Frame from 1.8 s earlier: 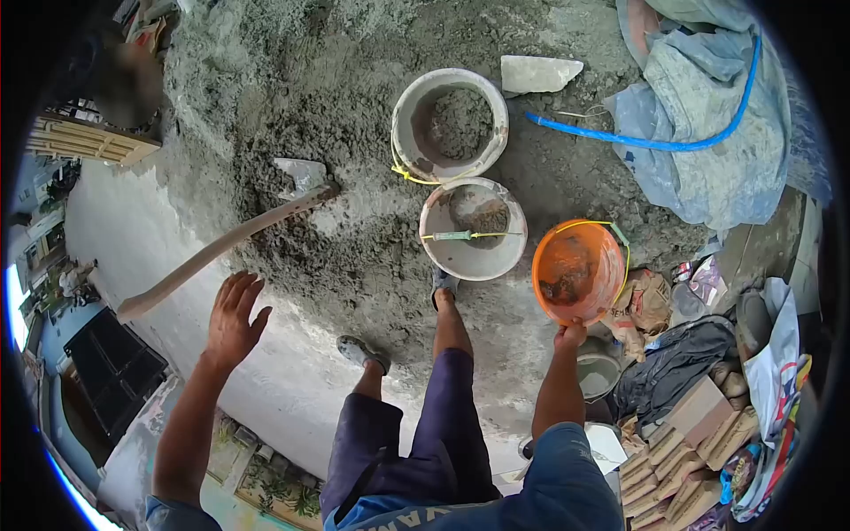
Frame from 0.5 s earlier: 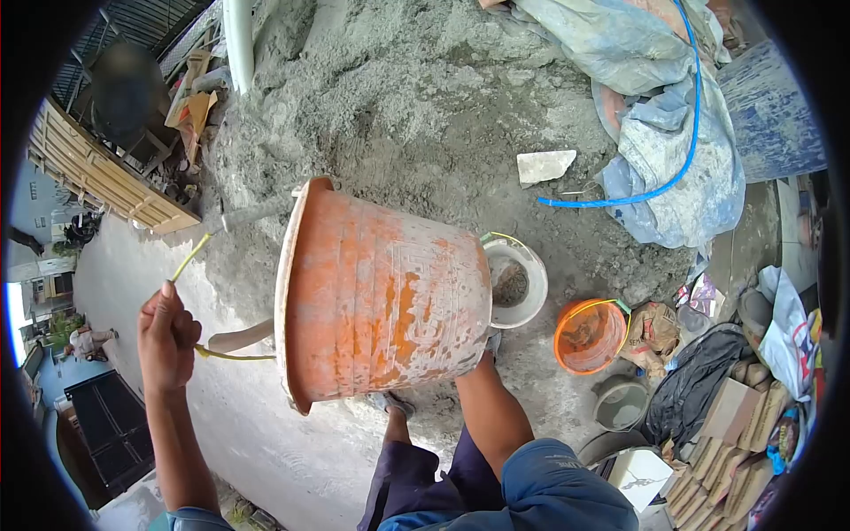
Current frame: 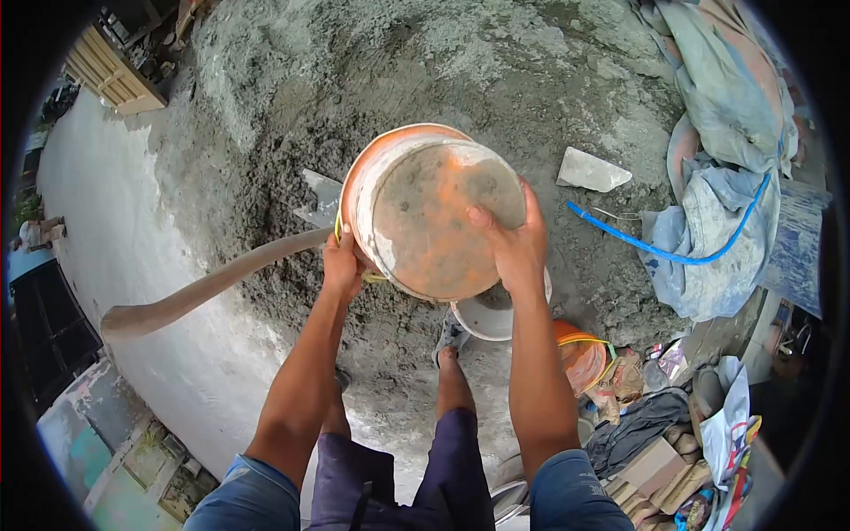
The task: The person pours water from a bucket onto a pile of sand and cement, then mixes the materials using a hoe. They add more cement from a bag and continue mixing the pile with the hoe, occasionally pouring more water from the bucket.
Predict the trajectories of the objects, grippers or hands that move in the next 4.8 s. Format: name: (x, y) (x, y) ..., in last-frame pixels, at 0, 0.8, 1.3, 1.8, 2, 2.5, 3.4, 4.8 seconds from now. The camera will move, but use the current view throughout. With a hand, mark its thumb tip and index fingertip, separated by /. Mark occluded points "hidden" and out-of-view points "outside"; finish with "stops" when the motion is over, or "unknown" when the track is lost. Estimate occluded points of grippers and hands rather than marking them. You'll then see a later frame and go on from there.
cement-crusted bucket with yellow handle: (432, 212) (474, 169) (486, 89) (470, 107) stops
cement-crusted bucket with green handle grip: (494, 311) (494, 311) (494, 311) (491, 291) (509, 291) (596, 240) (495, 246) (494, 227)
hoe with wooden handle: (228, 275) (228, 275) (228, 275) (228, 275) (228, 275) (228, 275) (228, 275) (282, 314)
left hand: (350, 222)/(358, 221) (421, 189)/(426, 197) (496, 120)/(491, 112) (484, 256)/(475, 269) (508, 279)/(505, 278) (479, 215)/(505, 204) (454, 239)/(460, 248) (190, 385)/(187, 386)
right hand: (478, 205)/(513, 175) (519, 161)/(515, 156) (554, 260)/(570, 250) (490, 327)/(499, 318) (491, 352)/(503, 344) (512, 384)/(511, 382) (537, 400)/(531, 403) (292, 271)/(284, 286)

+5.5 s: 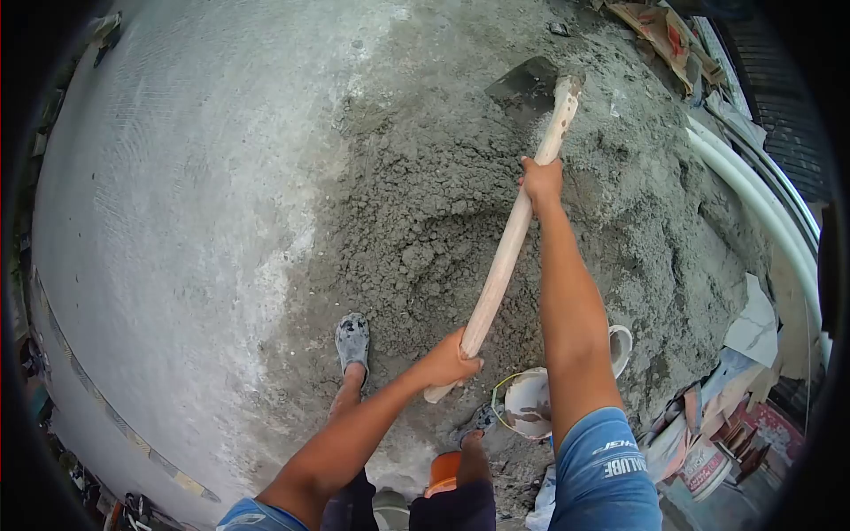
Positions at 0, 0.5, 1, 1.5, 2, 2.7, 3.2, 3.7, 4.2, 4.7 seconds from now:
hoe with wooden handle: (517, 228) (497, 288) (504, 376) (509, 191) (483, 285) (490, 311) (466, 167) (448, 338) (500, 387) (404, 173)
left hand: (480, 372)/(476, 348) (512, 428)/(506, 418) (485, 524)/(481, 514) (498, 296)/(494, 285) (502, 432)/(492, 425) (478, 495)/(474, 482) (418, 285)/(416, 276) (480, 497)/(472, 489) outside/(502, 528) (397, 285)/(365, 276)
right hand: (525, 164)/(542, 166) (507, 250)/(526, 234) (498, 389)/(521, 366) (486, 117)/(506, 103) (463, 235)/(488, 202) (472, 337)/(508, 293) (384, 95)/(404, 75) (413, 310)/(427, 269) (484, 427)/(509, 385) (380, 229)/(375, 220)

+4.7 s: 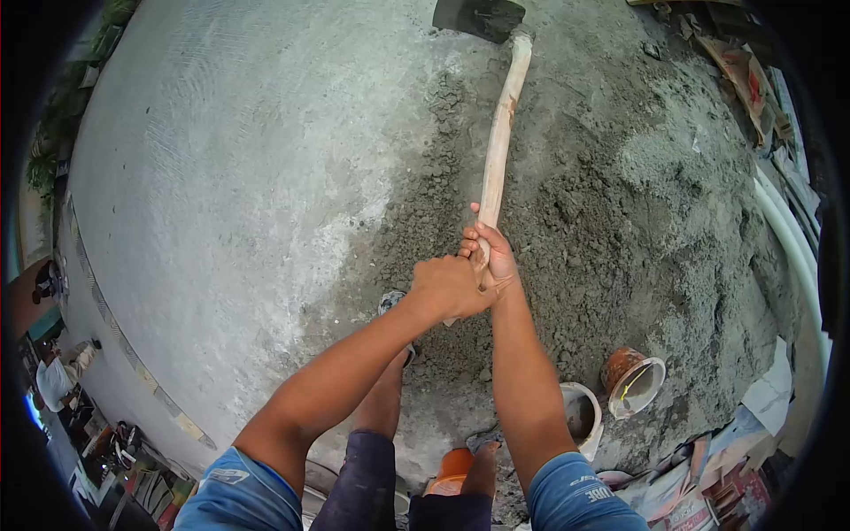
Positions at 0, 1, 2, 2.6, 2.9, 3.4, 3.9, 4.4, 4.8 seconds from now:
hoe with wooden handle: (495, 162) (526, 386) (464, 215) (481, 355) (503, 444) (453, 270) (453, 402) (527, 439) (382, 319)
left hand: (493, 278)/(458, 262) (533, 396)/(515, 386) (467, 136)/(429, 97) (484, 303)/(458, 275) (512, 446)/(486, 420) (454, 200)/(417, 168) (450, 359)/(424, 345) (539, 454)/(507, 429) (387, 257)/(356, 233)
right hand: (483, 217)/(476, 205) (518, 482)/(521, 475) (450, 335)/(472, 311) (480, 488)/(497, 461) outside (461, 422)/(476, 390) (482, 516)/(491, 492) outside (400, 429)/(395, 405)

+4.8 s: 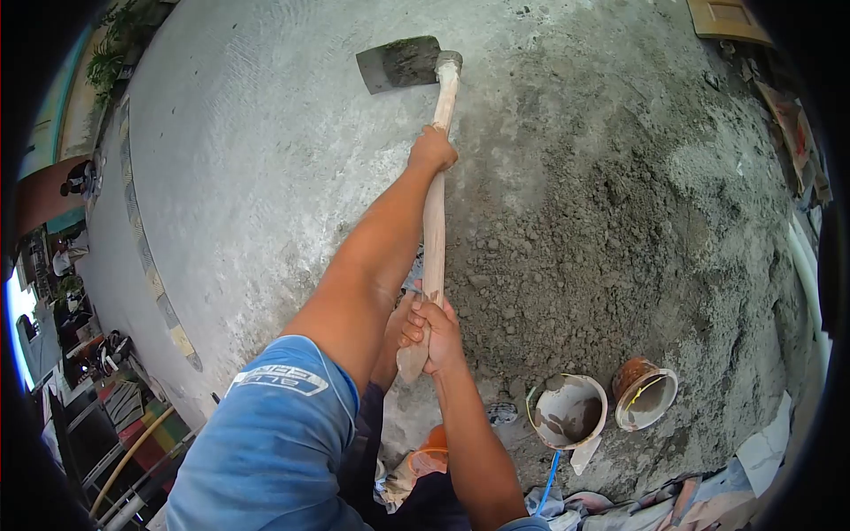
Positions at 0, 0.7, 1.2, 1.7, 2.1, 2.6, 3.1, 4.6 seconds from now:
hoe with wooden handle: (434, 206) (545, 418) (456, 321) (432, 361) (535, 440) (326, 365) (412, 392) (526, 452)
left hand: (449, 162)/(425, 137) (552, 405)/(536, 388) (463, 288)/(434, 271) (428, 321)/(408, 312) (545, 446)/(529, 431) (329, 338)/(313, 331) (415, 362)/(400, 356) (541, 468)/(528, 453)
right hand: (422, 319)/(422, 296) (532, 528)/(534, 515) (480, 457)/(479, 428) (470, 441)/(472, 436) outside (376, 457)/(373, 439) (460, 472)/(461, 464) outside

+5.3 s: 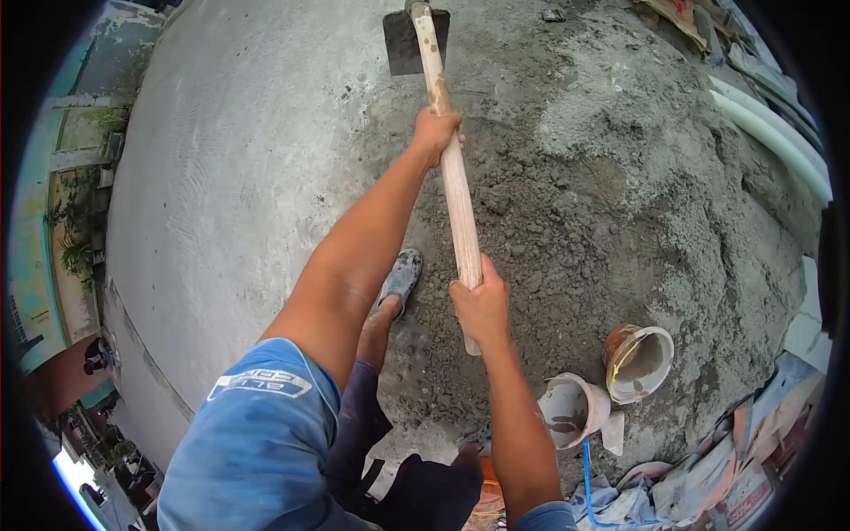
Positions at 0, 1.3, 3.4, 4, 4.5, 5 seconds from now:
hoe with wooden handle: (453, 173) (485, 422) (459, 346) (369, 216) (438, 353) (493, 385)
left hand: (462, 124)/(451, 119) (495, 457)/(468, 421) (469, 326)/(429, 290) (370, 168)/(347, 158) (438, 304)/(406, 282) (508, 378)/(473, 337)
right hand: (459, 289)/(470, 268) outside (486, 517)/(498, 512) (395, 365)/(414, 357) (466, 494)/(481, 485) outside

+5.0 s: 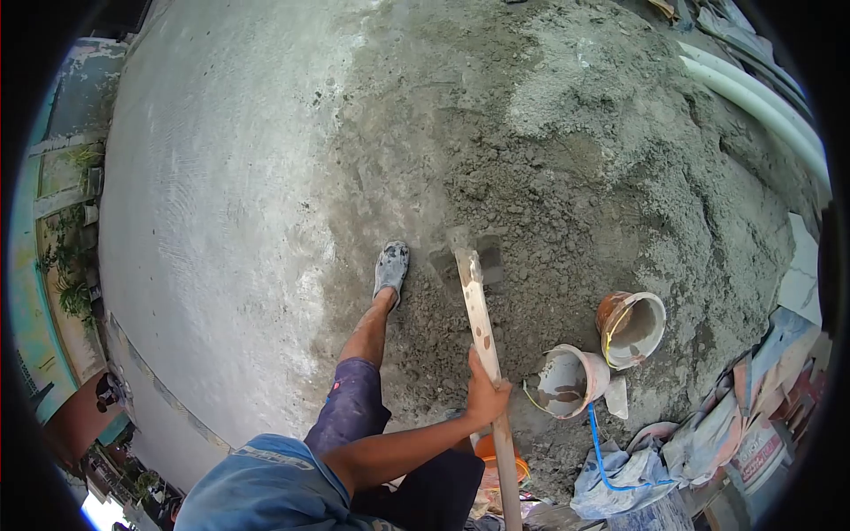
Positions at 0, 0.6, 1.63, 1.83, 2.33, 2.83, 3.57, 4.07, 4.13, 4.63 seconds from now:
hoe with wooden handle: (489, 365) (448, 136) (486, 403) (485, 311) (459, 265) (502, 412) (530, 283) (501, 390) (517, 374) (545, 341)
left hand: (502, 357)/(464, 323) (449, 113)/(418, 77) (505, 445)/(486, 413) (500, 315)/(467, 277) (450, 214)/(429, 198) (509, 397)/(489, 373) (532, 235)/(518, 215) (516, 418)/(503, 385) (530, 418)/(521, 380) (554, 320)/(545, 297)
right hand: (503, 521)/(513, 514) (453, 255)/(464, 255) outside (495, 460)/(505, 454) (481, 396)/(490, 389) outside/(505, 530) (504, 400)/(513, 397) outside/(469, 521) (458, 524)/(469, 516) (497, 431)/(497, 431)

